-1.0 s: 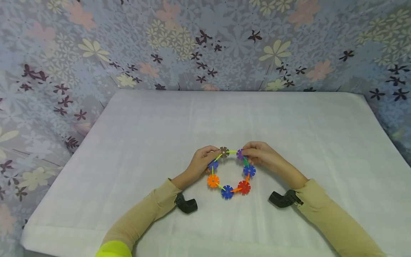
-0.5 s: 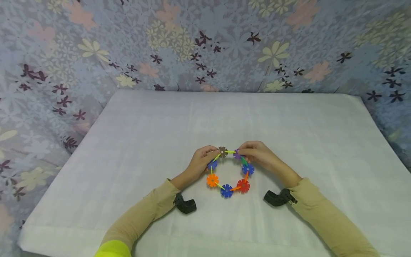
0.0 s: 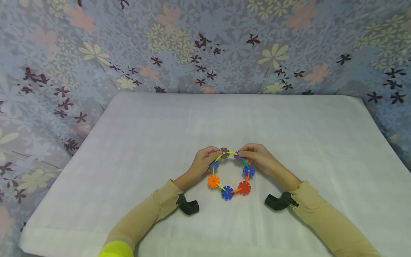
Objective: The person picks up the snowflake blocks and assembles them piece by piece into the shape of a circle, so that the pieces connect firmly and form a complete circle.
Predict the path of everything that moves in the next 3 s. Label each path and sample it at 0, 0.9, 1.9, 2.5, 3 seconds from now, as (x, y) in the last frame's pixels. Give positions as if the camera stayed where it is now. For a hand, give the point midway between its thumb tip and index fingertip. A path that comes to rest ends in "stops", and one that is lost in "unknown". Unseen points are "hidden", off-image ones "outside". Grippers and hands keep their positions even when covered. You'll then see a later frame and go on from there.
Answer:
ring of colorful snowflake blocks: (231, 173) (231, 173) (235, 156) (235, 147) (236, 142)
left hand: (227, 153) (227, 152) (223, 149) (222, 145) (221, 141)
right hand: (243, 153) (244, 153) (254, 143) (258, 139) (258, 139)

